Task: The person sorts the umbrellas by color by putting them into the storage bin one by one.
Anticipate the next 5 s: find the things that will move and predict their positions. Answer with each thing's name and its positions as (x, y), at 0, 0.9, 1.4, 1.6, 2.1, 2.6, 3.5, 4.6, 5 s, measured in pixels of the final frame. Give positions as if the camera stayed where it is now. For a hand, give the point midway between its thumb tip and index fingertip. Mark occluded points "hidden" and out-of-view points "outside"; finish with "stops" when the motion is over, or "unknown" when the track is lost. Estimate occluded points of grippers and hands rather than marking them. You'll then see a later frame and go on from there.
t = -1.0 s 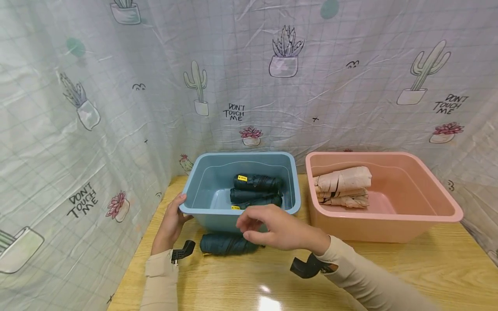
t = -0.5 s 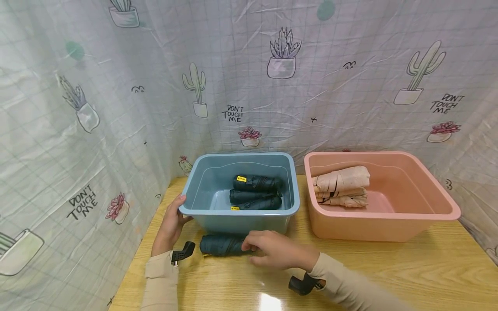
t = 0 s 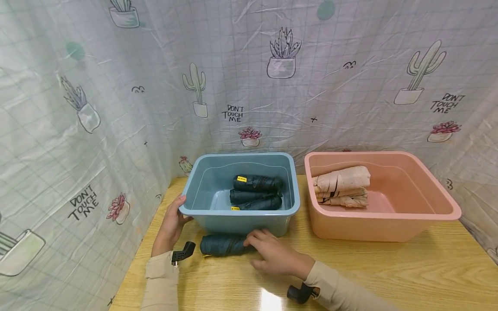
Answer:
dark green folded umbrella: (230, 244) (230, 246) (230, 248) (230, 250) (231, 252) (232, 251) (236, 254) (239, 245) (244, 235)
right hand: (246, 254) (245, 249) (244, 254) (243, 258) (241, 260) (241, 253) (246, 253) (251, 242) (259, 230)

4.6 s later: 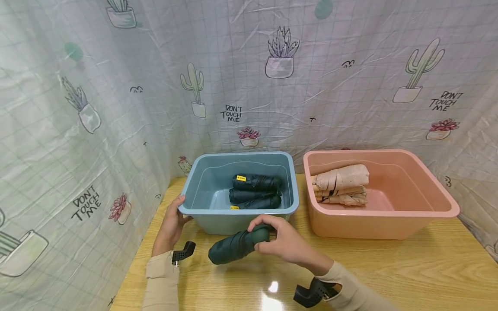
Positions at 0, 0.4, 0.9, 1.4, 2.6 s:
dark green folded umbrella: (239, 245) (244, 237) (251, 213) (249, 191) (245, 185)
right hand: (251, 242) (258, 231) (267, 205) (265, 180) (247, 173)

